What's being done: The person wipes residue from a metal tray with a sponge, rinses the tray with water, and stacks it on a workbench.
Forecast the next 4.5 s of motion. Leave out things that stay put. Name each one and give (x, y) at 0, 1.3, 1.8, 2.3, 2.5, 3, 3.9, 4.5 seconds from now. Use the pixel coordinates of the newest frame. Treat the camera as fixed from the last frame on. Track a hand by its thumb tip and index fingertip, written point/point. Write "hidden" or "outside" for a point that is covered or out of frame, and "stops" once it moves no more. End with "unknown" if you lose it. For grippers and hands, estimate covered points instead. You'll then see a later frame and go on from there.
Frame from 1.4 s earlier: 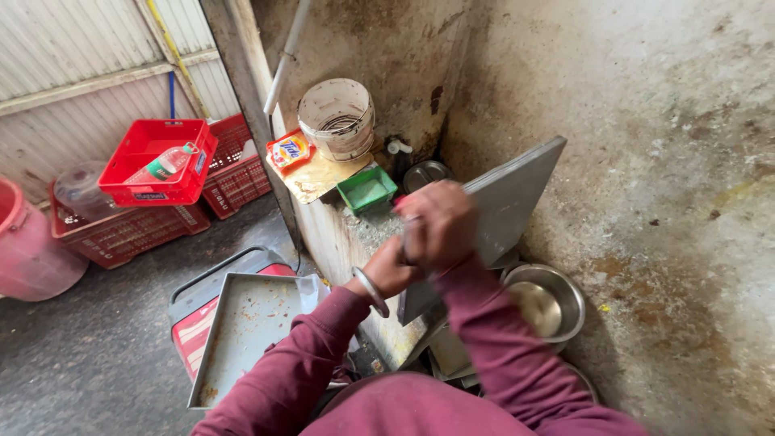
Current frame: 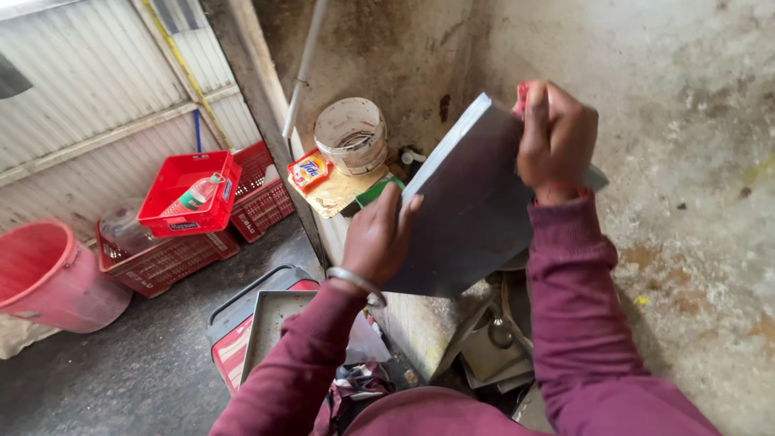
square metal tray: (466, 206) (436, 224) (440, 223) (444, 219) (418, 210) (417, 208) (367, 204) (425, 233)
red mesh scrubbing sponge: (522, 99) (552, 169) (562, 133) (512, 105) (500, 146) (474, 97) (486, 174) (516, 163)
left hand: (418, 202)/(400, 204) (361, 214)/(357, 225) (378, 247)/(367, 225) (422, 190)/(388, 187) (389, 184)/(361, 186) (387, 184)/(363, 184) (296, 202)/(291, 200) (363, 211)/(340, 225)
right hand: (538, 77)/(519, 102) (559, 152)/(545, 164) (592, 111)/(553, 135) (537, 67)/(504, 89) (512, 138)/(498, 143) (489, 104)/(469, 113) (504, 160)/(483, 173) (535, 139)/(514, 160)

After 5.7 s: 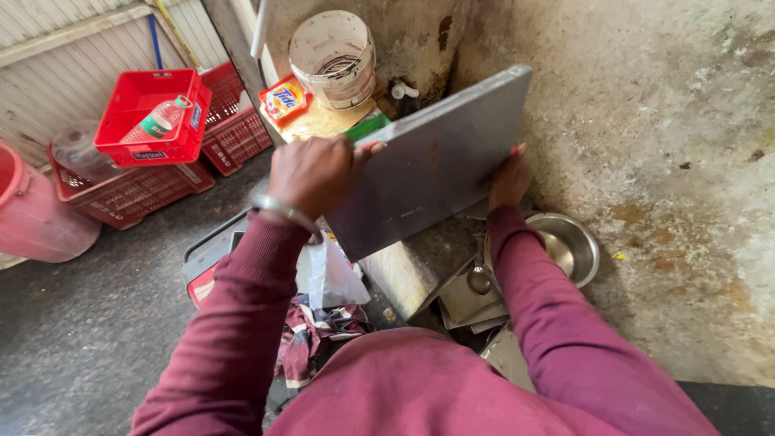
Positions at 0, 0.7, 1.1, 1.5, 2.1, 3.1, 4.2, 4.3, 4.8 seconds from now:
square metal tray: (430, 163) (404, 177) (405, 171) (406, 165) (410, 177) (420, 186) (147, 252) (204, 218) (473, 155)
red mesh scrubbing sponge: (515, 151) (435, 138) (451, 126) (414, 203) (472, 160) (416, 117) (369, 153) stops
left hand: (377, 152)/(337, 172) (373, 140)/(342, 166) (378, 137)/(345, 161) (369, 135)/(333, 159) (376, 143)/(341, 163) (378, 161)/(343, 170) (62, 366)/(19, 409) (111, 326)/(92, 348) (387, 193)/(365, 157)
right hand: (525, 146)/(505, 158) (429, 128)/(427, 108) (439, 123)/(453, 94) (413, 201)/(418, 173) (460, 154)/(464, 143) (403, 133)/(416, 110) (343, 175)/(342, 168) (349, 212)/(338, 198) (527, 206)/(537, 184)

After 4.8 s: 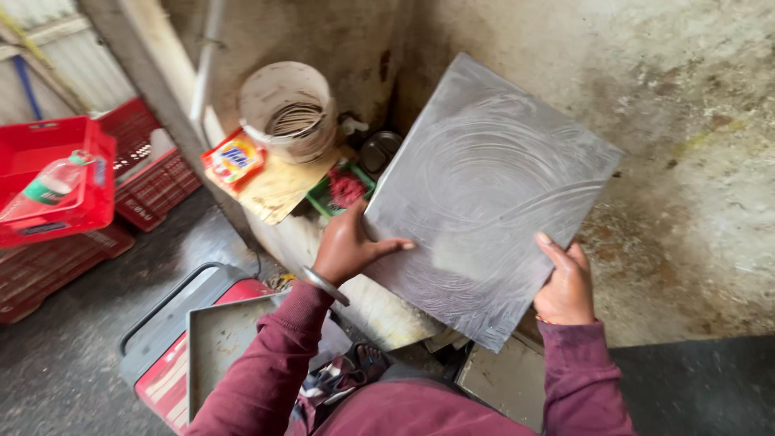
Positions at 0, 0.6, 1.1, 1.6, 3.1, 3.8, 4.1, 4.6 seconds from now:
square metal tray: (487, 196) (519, 159) (436, 165) (426, 154) (430, 146) (409, 171) (408, 173) (409, 165)
white plastic tap: (352, 125) (352, 125) (374, 111) (371, 105) stops
left hand: (409, 247)/(374, 209) (461, 122)/(444, 128) (415, 128)/(403, 136) (403, 135)/(393, 140) (390, 125)/(386, 128) (398, 121)/(392, 125) (396, 125)/(392, 125) (398, 133)/(386, 131)
right hand: (543, 238)/(546, 214) (556, 183)/(557, 171) (466, 162)/(464, 165) (450, 160)/(448, 157) (451, 160)/(452, 160) (438, 184)/(432, 185) (435, 189)/(431, 189) (434, 184)/(424, 187)

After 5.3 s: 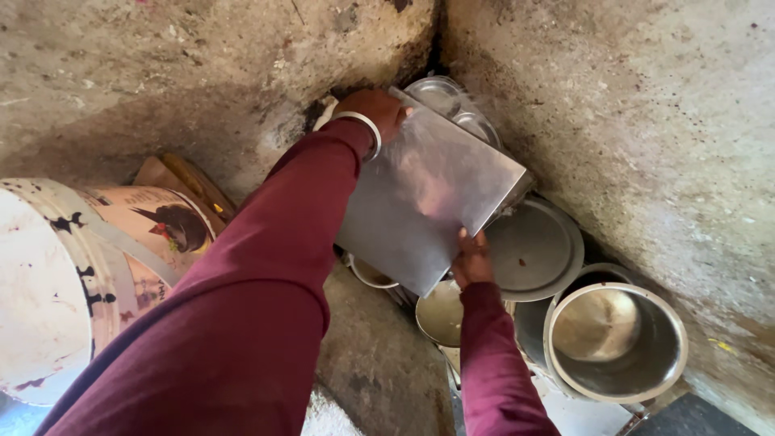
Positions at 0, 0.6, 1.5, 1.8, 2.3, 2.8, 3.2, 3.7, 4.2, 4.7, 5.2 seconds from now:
square metal tray: (424, 194) (420, 204) (489, 156) (470, 164) (444, 167) (436, 158) (476, 188) (446, 248) (441, 195) (434, 203) (427, 199)
left hand: (406, 113)/(387, 125) (394, 123)/(382, 120) (391, 131)/(379, 124) (417, 119)/(383, 132) (390, 129)/(387, 114) (408, 123)/(391, 97) (464, 183)/(459, 156) (494, 298)/(490, 284) (393, 135)/(386, 122) (398, 136)/(386, 134) (395, 143)/(382, 145)
right hand: (462, 231)/(464, 220) (471, 231)/(468, 219) (526, 218)/(535, 205) (514, 212)/(515, 200) (484, 211)/(484, 206) (483, 209)/(473, 207) (475, 219)/(468, 218) (513, 270)/(513, 268) (514, 164)/(512, 158) (420, 150)/(421, 134) (412, 165)/(411, 166)

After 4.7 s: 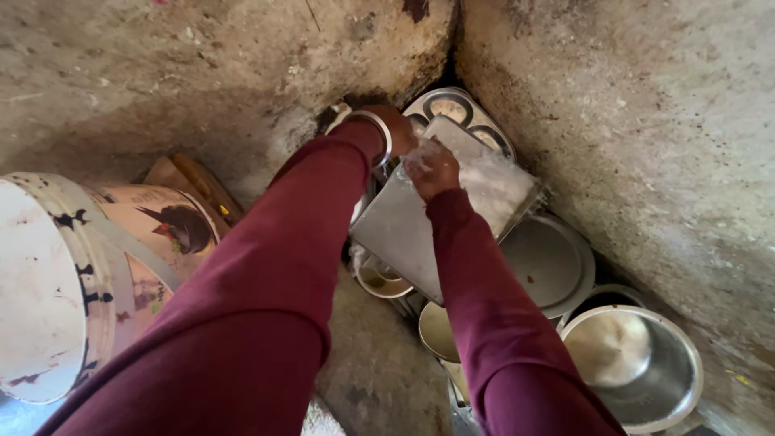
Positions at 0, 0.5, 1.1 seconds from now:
left hand: (411, 141)/(398, 138) (408, 148)/(394, 149) (410, 135)/(414, 130)
right hand: (431, 156)/(433, 140) (422, 170)/(421, 171) (482, 236)/(488, 234)

